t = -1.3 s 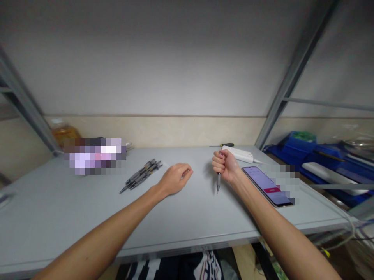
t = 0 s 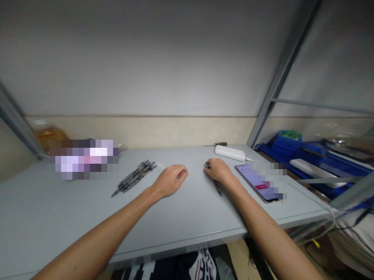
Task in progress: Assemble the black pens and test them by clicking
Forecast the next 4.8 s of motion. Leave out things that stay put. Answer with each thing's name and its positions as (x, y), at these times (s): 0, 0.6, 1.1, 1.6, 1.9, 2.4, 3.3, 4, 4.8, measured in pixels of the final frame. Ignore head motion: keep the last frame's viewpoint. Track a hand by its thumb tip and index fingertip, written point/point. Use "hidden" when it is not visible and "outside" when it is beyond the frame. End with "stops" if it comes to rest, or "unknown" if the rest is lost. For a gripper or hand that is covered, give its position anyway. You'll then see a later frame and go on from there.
black click pen: (214, 179) (223, 179) hidden hidden hidden hidden hidden hidden hidden
right hand: (206, 169)/(208, 167) (221, 171)/(217, 166) (227, 169)/(217, 165) (227, 167)/(219, 163) (229, 166)/(222, 162) (229, 165)/(223, 161) (228, 168)/(222, 164) (230, 167)/(222, 163) (229, 171)/(220, 165)

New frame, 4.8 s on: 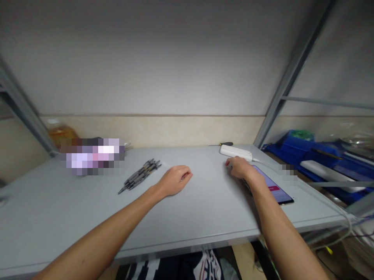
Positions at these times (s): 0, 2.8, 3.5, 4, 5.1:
left hand: (192, 174)/(190, 179) (160, 164)/(164, 161) (162, 167)/(167, 163) unknown

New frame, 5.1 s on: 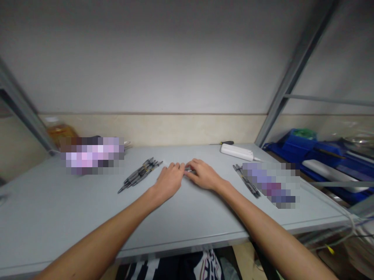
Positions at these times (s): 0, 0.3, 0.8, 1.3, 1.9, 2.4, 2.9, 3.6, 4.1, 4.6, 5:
black click pen: (179, 170) (186, 162) (191, 164) (189, 172) (191, 164) (195, 160) (194, 158) (193, 154) (193, 154) (193, 157) (192, 154)
left hand: (181, 172)/(183, 170) (186, 165)/(185, 164) (186, 168)/(190, 164) (185, 169)/(185, 171) (185, 164)/(186, 166) (181, 159)/(182, 162) (180, 157)/(180, 160) (177, 152)/(177, 161) (177, 151)/(176, 161) (180, 157)/(179, 158) (178, 155)/(176, 155)
right hand: (186, 172)/(187, 170) (193, 161)/(194, 168) (193, 167)/(196, 173) (189, 175)/(193, 180) (195, 165)/(196, 169) (199, 160)/(201, 162) (202, 156)/(202, 157) (204, 155)/(204, 151) (204, 155)/(205, 150) (202, 153)/(204, 163) (203, 153)/(203, 154)

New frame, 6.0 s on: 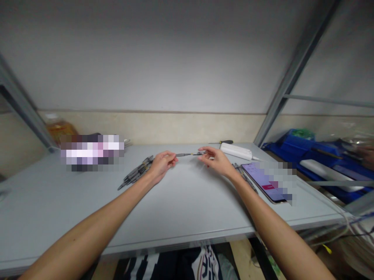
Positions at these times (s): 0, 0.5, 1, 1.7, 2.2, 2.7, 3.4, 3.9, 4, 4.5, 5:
black click pen: (192, 154) (193, 159) (197, 160) (215, 157) (221, 163) (222, 163) (221, 164) (217, 163) (215, 165) (217, 169) hidden
left hand: (178, 155)/(176, 157) (180, 158)/(179, 157) (180, 159)/(183, 160) (195, 179)/(198, 168) (193, 176)/(195, 173) (190, 175)/(192, 177) (187, 172)/(186, 175) stops
right hand: (199, 156)/(198, 155) (200, 156)/(205, 164) (203, 160)/(205, 165) (220, 138)/(218, 143) (224, 141)/(227, 152) (224, 141)/(228, 152) (223, 144)/(228, 152) (214, 148)/(215, 149) (210, 152)/(210, 150) (216, 161)/(216, 161) (224, 163)/(222, 160)

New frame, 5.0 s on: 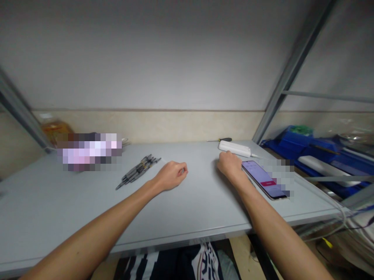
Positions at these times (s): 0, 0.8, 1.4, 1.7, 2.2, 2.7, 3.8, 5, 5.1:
left hand: (186, 172)/(186, 175) (185, 172)/(186, 176) (185, 172)/(186, 176) (185, 172)/(185, 176) (183, 170)/(182, 173) (161, 163)/(163, 160) (185, 166)/(187, 162) (185, 162)/(184, 165) (183, 161)/(182, 160)
right hand: (223, 161)/(221, 158) (226, 162)/(222, 158) (228, 161)/(223, 157) (230, 161)/(224, 157) (230, 161)/(223, 157) (221, 158)/(217, 154) (193, 161)/(195, 167) stops

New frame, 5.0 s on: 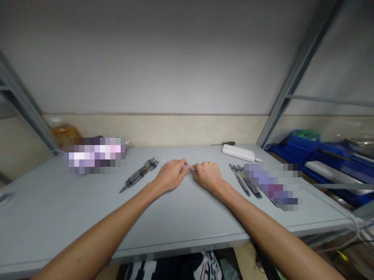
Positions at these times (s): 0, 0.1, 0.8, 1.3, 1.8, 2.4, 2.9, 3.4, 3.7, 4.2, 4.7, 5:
black click pen: (192, 169) (193, 168) (200, 166) (200, 165) (201, 165) (200, 167) (201, 166) (201, 166) (202, 166) (202, 165) (202, 165) (198, 168)
left hand: (188, 166)/(187, 169) (186, 165)/(185, 164) (143, 144)/(136, 136) (138, 144)/(129, 138) (147, 144)/(139, 137) (181, 162)/(182, 155) (145, 143)/(140, 135) (138, 142)/(130, 135) (140, 143)/(132, 135) (139, 143)/(132, 137) (167, 153)/(169, 144) (190, 174)/(195, 168)
right hand: (195, 168)/(197, 170) (197, 167)/(199, 169) (202, 166)/(204, 168) (204, 166)/(205, 167) (204, 166)/(206, 167) (203, 167)/(205, 169) (203, 167)/(205, 169) (204, 167)/(206, 168) (204, 167)/(206, 168) (204, 167)/(207, 168) (204, 168)/(207, 169) (199, 171)/(200, 175)

